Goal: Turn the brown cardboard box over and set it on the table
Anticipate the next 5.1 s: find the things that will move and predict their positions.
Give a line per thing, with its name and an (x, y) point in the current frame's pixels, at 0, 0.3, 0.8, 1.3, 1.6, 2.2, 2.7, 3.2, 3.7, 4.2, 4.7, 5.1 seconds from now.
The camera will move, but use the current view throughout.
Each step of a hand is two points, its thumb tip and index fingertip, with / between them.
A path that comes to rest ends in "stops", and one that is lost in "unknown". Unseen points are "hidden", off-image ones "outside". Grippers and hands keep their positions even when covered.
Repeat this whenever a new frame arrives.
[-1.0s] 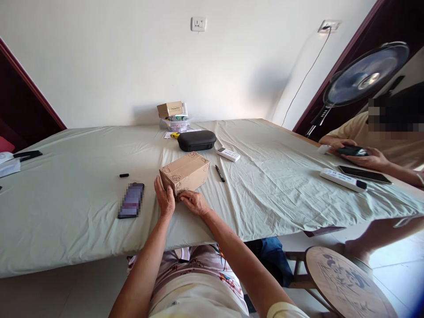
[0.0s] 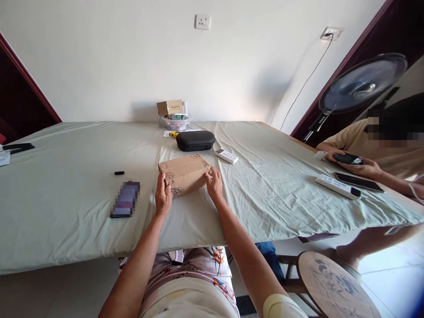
brown cardboard box with doodled corners: (185, 175) (180, 171) (183, 172) (182, 175) (181, 174) (180, 175) (183, 173) (183, 174) (182, 174) (175, 172) (180, 171) (180, 168)
left hand: (168, 185)/(162, 173) (167, 189)/(161, 181) (162, 185)/(159, 179) (169, 185)/(159, 176) (183, 191)/(183, 178) (185, 191)/(179, 176) (186, 195)/(180, 180) (183, 190)/(178, 179) (182, 190)/(167, 177) (176, 185)/(164, 177) (183, 182)/(178, 174) (174, 179)/(177, 174)
right hand: (206, 173)/(207, 167) (199, 182)/(198, 181) (205, 177)/(204, 175) (206, 178)/(205, 172) (184, 190)/(181, 178) (199, 184)/(195, 178) (183, 196)/(177, 189) (200, 183)/(196, 178) (202, 181)/(201, 178) (197, 183)/(196, 190) (202, 181)/(201, 176) (176, 192)/(176, 177)

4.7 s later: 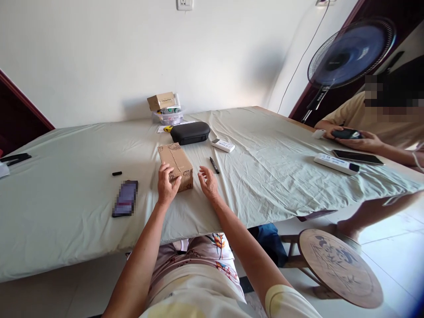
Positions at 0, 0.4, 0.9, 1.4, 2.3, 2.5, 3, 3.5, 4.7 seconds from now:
brown cardboard box with doodled corners: (176, 166) (176, 163) (176, 165) (176, 166) (176, 163) (175, 164) (182, 165) (185, 168) (179, 165)
left hand: (179, 176)/(173, 170) (170, 174)/(173, 170) (171, 175)/(173, 170) (164, 177)/(161, 168) (179, 181)/(157, 170) (177, 180)/(154, 169) (181, 185)/(162, 169) unknown
right hand: (199, 173)/(198, 169) (174, 186)/(172, 172) (188, 176)/(184, 167) (181, 186)/(180, 172) (177, 190)/(175, 187) (179, 187)/(176, 186) (181, 188)/(178, 178) (200, 168)/(204, 158) (199, 171)/(200, 164)

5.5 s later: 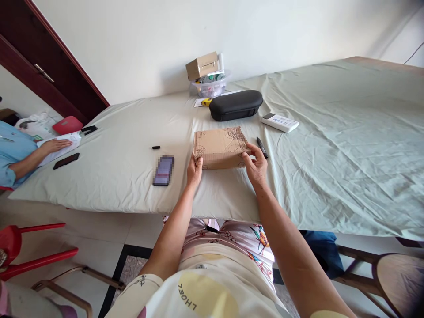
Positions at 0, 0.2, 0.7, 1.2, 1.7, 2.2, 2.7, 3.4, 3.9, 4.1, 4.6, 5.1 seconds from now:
right hand: (243, 153)/(245, 145) (243, 153)/(245, 145) (242, 153)/(244, 145) (243, 153)/(244, 145) (243, 153)/(244, 146) (243, 153)/(244, 146) (243, 153)/(244, 146) (244, 154)/(244, 147) (244, 153)/(244, 147) (246, 152)/(244, 147) (248, 152)/(245, 146) (235, 156)/(241, 145)

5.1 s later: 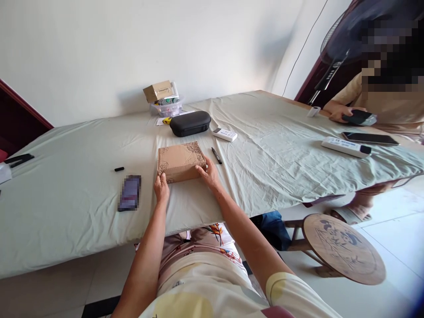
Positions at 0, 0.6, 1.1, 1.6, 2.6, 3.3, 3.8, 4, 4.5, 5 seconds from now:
left hand: (161, 172)/(164, 172) (160, 172)/(163, 171) (163, 172)/(164, 171) (175, 175)/(167, 167) (184, 177)/(177, 164) (185, 178)/(180, 167) (183, 178)/(179, 168) (182, 177)/(178, 170) (181, 176)/(174, 171) (169, 174)/(164, 170)
right hand: (195, 165)/(200, 155) (203, 161)/(199, 157) (202, 161)/(201, 159) (199, 165)/(201, 155) (198, 166)/(196, 163) (186, 177)/(179, 172) (194, 168)/(191, 162) (199, 164)/(200, 156) (200, 164)/(200, 156) (197, 165)/(197, 158)

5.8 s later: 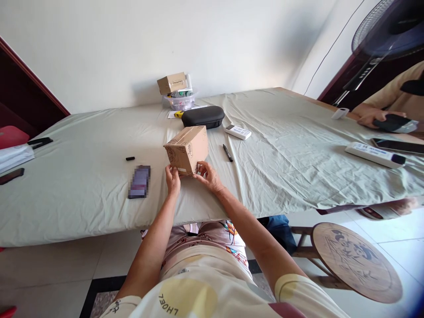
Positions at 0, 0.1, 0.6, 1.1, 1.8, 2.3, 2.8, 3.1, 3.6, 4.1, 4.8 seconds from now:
brown cardboard box with doodled corners: (187, 150) (188, 150) (186, 149) (190, 150) (193, 148) (193, 154) (185, 154) (186, 153) (192, 154) (188, 154) (176, 151)
left hand: (174, 165)/(174, 164) (179, 166)/(174, 163) (196, 172)/(167, 159) (191, 171)/(169, 158) (175, 167)/(176, 158) (176, 165)/(173, 157) (166, 164)/(168, 161) (167, 164)/(170, 162) (192, 171)/(169, 160) (185, 166)/(166, 161) (178, 156)/(166, 146)
right hand: (193, 176)/(196, 164) (192, 177)/(196, 163) (191, 175)/(194, 165) (193, 172)/(196, 164) (218, 157)/(220, 153) (218, 157)/(217, 158) (207, 161)/(208, 158) (209, 160)/(209, 160) (197, 167)/(216, 154) (206, 161)/(210, 160) (191, 177)/(193, 180)

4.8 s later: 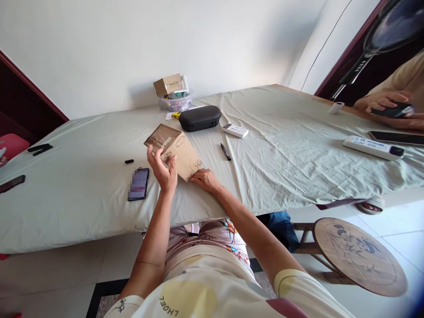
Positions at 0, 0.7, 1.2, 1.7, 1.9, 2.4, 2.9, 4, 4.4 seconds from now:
brown cardboard box with doodled corners: (174, 152) (187, 150) (187, 148) (184, 150) (185, 149) (185, 150) (176, 146) (182, 145) (185, 146)
left hand: (175, 157)/(163, 148) (185, 157)/(182, 147) (183, 163)/(173, 151) (178, 167)/(168, 161) (190, 170)/(168, 160) (194, 172)/(167, 161) (187, 168)/(172, 159) (190, 171)/(176, 158) (192, 172)/(172, 157)
right hand: (190, 177)/(191, 181) (198, 167)/(205, 150) (197, 170)/(199, 157) (194, 176)/(194, 172) (194, 176)/(194, 173) (195, 178)/(192, 174) (189, 174)/(194, 178) (189, 177)/(190, 182) (189, 178)/(189, 183)

